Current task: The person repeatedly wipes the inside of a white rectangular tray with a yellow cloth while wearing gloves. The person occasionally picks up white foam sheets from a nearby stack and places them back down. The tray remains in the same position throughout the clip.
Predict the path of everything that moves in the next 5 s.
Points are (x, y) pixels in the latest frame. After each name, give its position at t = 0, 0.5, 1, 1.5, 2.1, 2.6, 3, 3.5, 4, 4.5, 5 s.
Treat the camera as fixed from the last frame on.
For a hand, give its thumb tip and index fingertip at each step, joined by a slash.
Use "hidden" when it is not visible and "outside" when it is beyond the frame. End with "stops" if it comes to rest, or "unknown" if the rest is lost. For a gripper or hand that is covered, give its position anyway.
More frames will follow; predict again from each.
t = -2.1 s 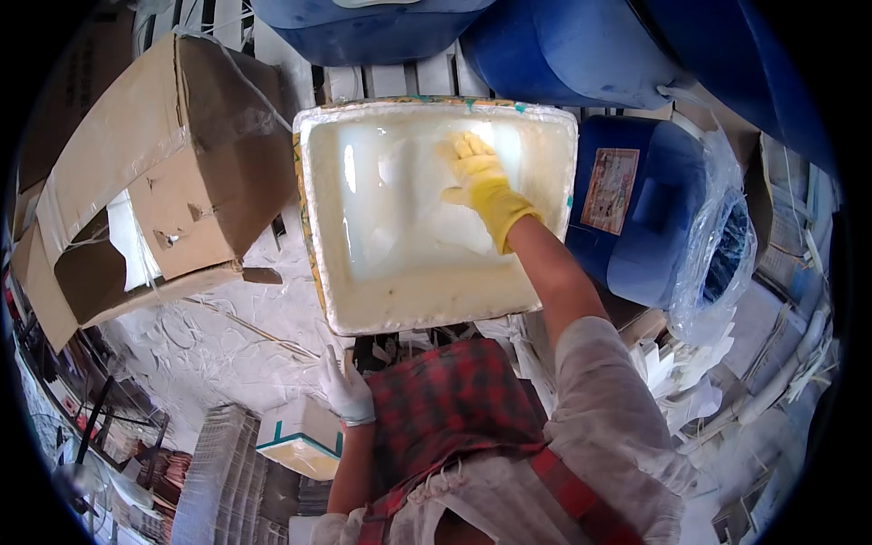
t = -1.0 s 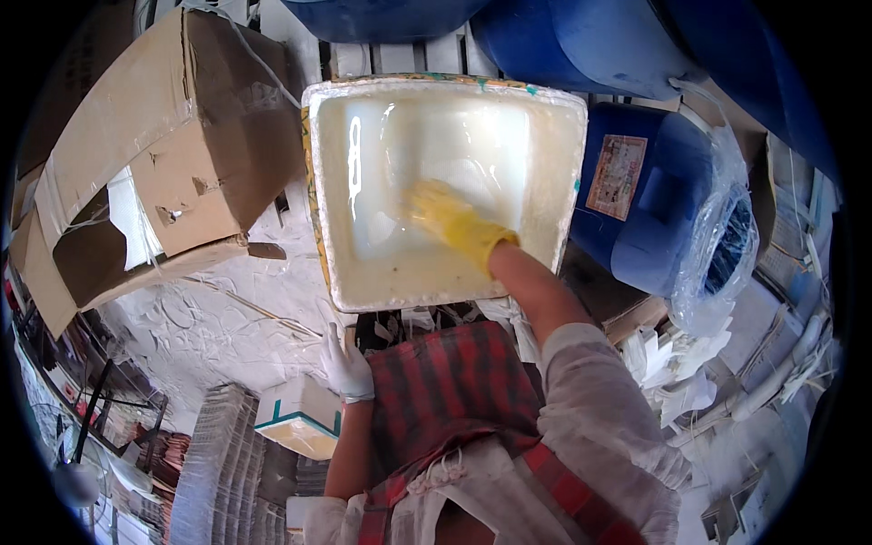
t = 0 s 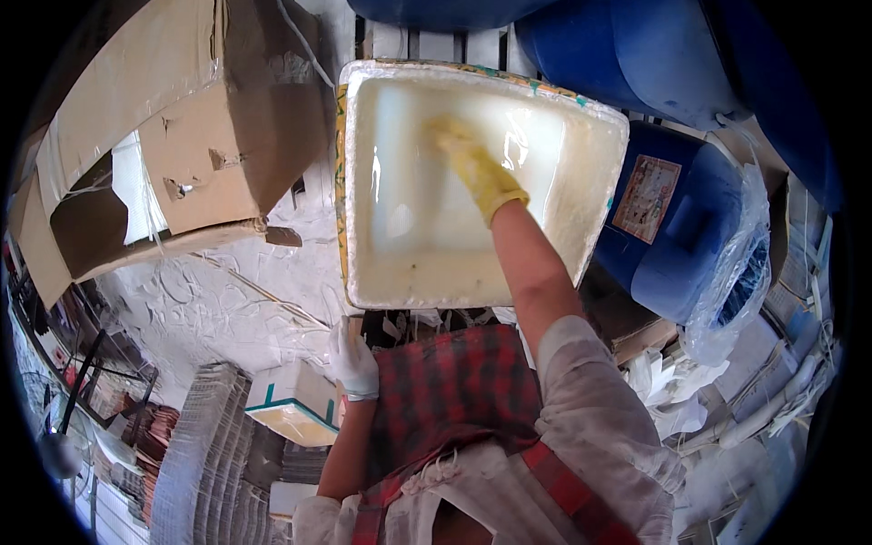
left hand: (356, 339)/(341, 318) (359, 339)/(345, 316) (356, 339)/(342, 317) (347, 337)/(335, 314) (353, 334)/(343, 312) (354, 327)/(340, 307) (334, 287)/(308, 258) unknown
right hand: (440, 139)/(435, 127) (425, 228)/(416, 220) (410, 205)/(398, 196) (457, 144)/(461, 119) (442, 204)/(440, 193) (464, 183)/(459, 171) (453, 163)/(447, 154) (478, 191)/(479, 187) (492, 220)/(487, 214) (513, 248)/(508, 246) (499, 228)/(498, 223)

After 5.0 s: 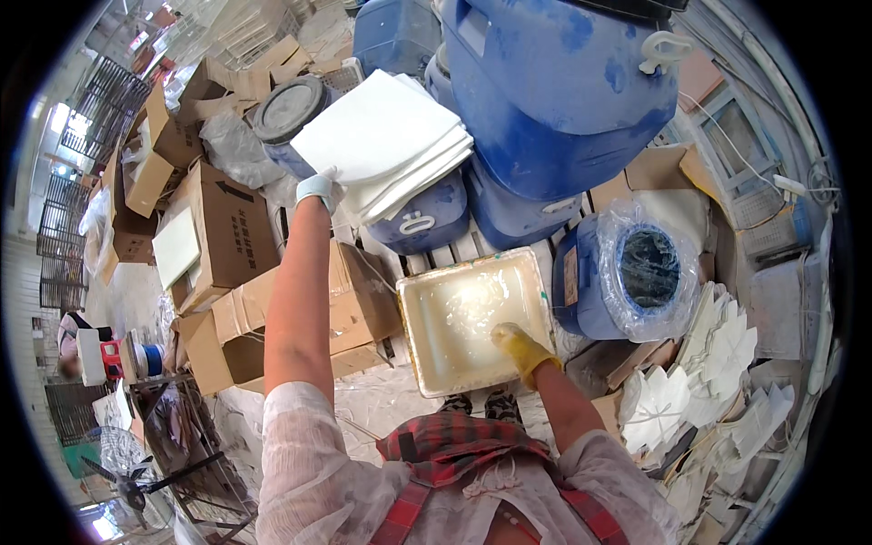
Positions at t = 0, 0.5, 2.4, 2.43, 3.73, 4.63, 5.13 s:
white ribbed sheet: (375, 129) (372, 123) (311, 119) (308, 122) (476, 328) stops
left hand: (336, 166)/(335, 168) (335, 145)/(333, 145) (242, 154)/(245, 135) (240, 165)/(242, 142) (458, 353)/(442, 355) (444, 435)/(428, 419) (435, 435)/(419, 424)
right hand: (491, 338)/(493, 337) (491, 341)/(489, 339) (496, 316)/(500, 318) (497, 306)/(496, 309) (513, 322)/(512, 322) (469, 320)/(463, 295) (448, 335)/(439, 307)

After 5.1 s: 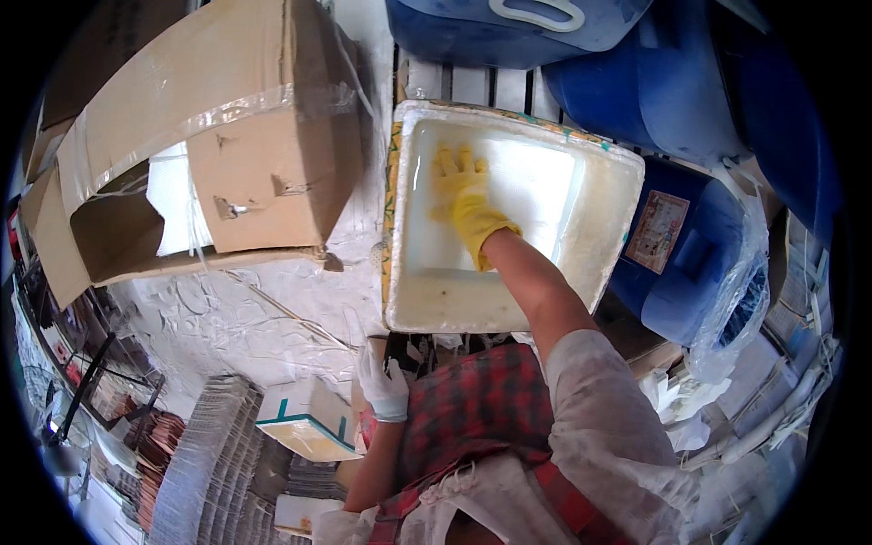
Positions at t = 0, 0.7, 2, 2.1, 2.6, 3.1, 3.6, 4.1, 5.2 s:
right hand: (439, 203)/(438, 155) (456, 174)/(454, 150) (468, 178)/(469, 158) (455, 195)/(452, 174) (424, 204)/(416, 206) (518, 244)/(519, 241) (470, 231)/(472, 225) (442, 226)/(442, 224) (519, 224)/(517, 220)

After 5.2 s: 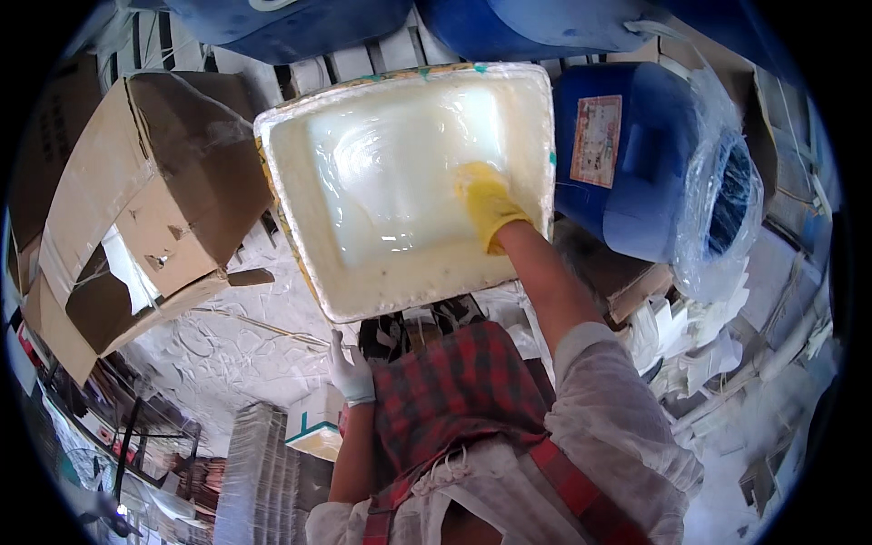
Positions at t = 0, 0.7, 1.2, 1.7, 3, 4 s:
white ribbed sheet: (413, 172) (409, 172) (405, 170) (410, 172) (423, 190) (420, 195)
left hand: (351, 349)/(333, 332) (350, 349)/(331, 333) (349, 347)/(328, 332) (356, 348)/(338, 329) (368, 343)/(348, 327) (369, 343)/(352, 326)
right hand: (458, 182)/(457, 179) (408, 168)/(389, 158) (401, 204)/(397, 198) (431, 122)/(431, 115) (420, 152)/(421, 153) (449, 157)/(444, 151)

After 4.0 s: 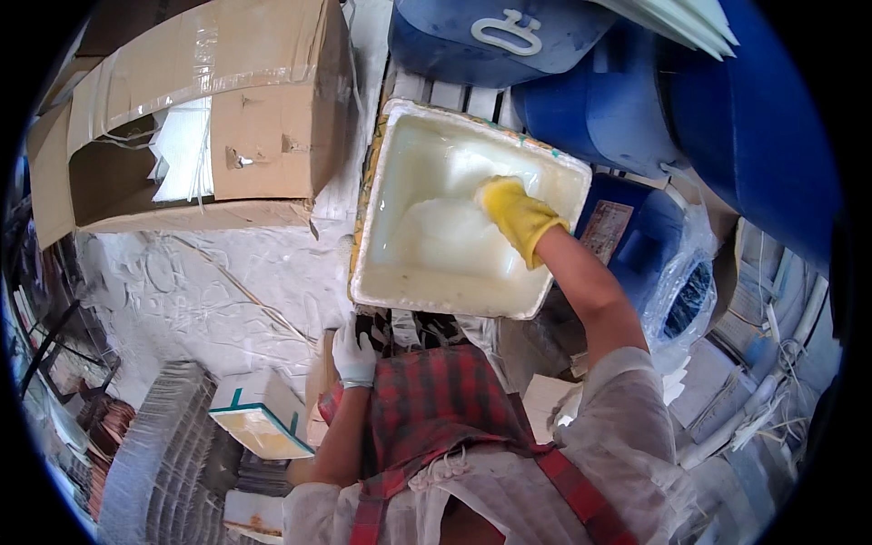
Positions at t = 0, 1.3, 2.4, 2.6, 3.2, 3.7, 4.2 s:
white ribbed sheet: (456, 225) (456, 203) (448, 203) stops
left hand: (362, 334)/(351, 313) (351, 341)/(343, 319) (362, 342)/(354, 320) (359, 345)/(352, 323) (348, 340)/(342, 316) (339, 339)/(335, 316) (331, 343)/(327, 319)
right hand: (493, 205)/(488, 198) (429, 241)/(433, 231) (405, 157)/(412, 154) (395, 159)/(394, 151) (469, 175)/(483, 154) (488, 173)/(498, 162) (434, 165)/(445, 153)

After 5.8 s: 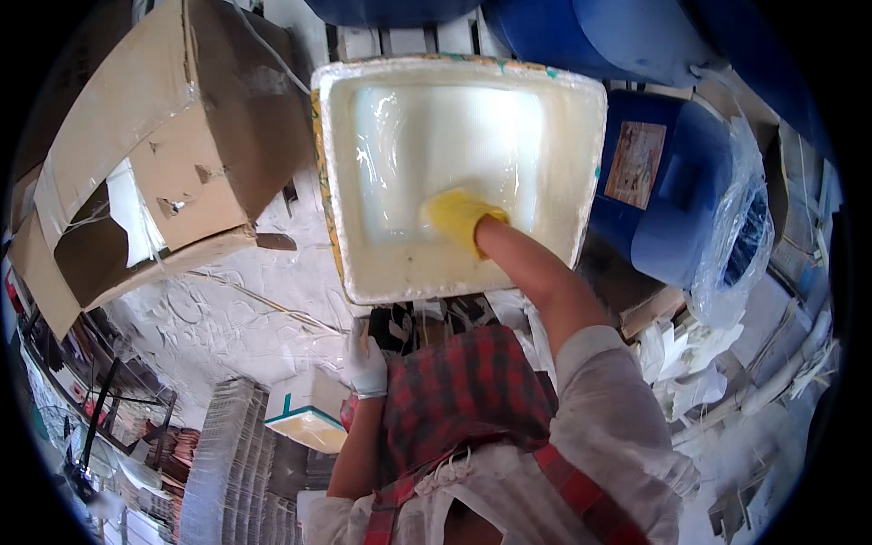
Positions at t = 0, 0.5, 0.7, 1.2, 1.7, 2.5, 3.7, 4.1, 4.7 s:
white ribbed sheet: hidden hidden hidden hidden hidden hidden (311, 8) (385, 169) (435, 164)
left hand: (368, 339)/(355, 319) (365, 334)/(347, 309) (285, 223)/(244, 173) unknown
right hand: (439, 218)/(441, 213) (455, 144)/(459, 147) (444, 160)/(441, 165) (495, 193)/(488, 180) (488, 216)/(483, 204) (499, 209)/(486, 196) (726, 110)/(646, 39) (553, 201)/(526, 174) (522, 150)/(517, 149)

